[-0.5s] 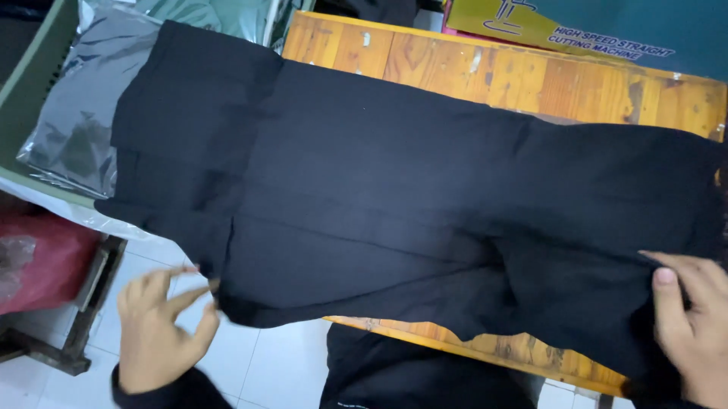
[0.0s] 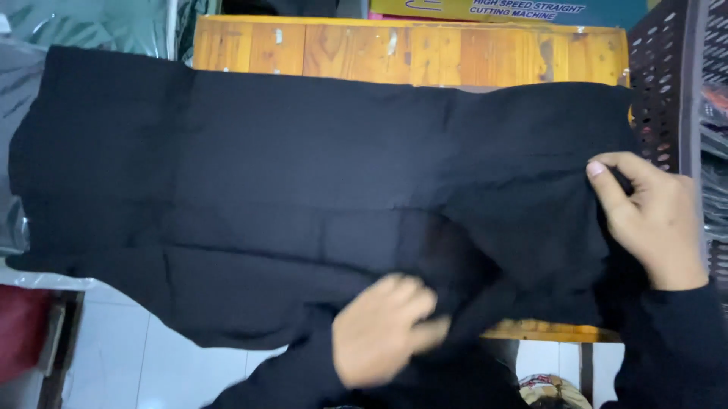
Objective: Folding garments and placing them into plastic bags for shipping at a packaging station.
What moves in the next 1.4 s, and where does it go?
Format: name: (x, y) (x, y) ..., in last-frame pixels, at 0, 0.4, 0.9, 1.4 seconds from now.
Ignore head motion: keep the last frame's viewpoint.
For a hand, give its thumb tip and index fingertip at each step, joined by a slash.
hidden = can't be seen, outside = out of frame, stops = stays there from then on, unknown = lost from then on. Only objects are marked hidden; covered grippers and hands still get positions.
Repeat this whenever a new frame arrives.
black garment: (336, 199) (332, 208) (327, 207) (347, 238)
left hand: (415, 345)/(444, 327) (284, 231)/(292, 209) (144, 181)/(153, 166) (96, 262)/(102, 208)
right hand: (598, 170)/(593, 171) (560, 243)/(565, 215) (621, 252)/(591, 229) (666, 331)/(640, 305)

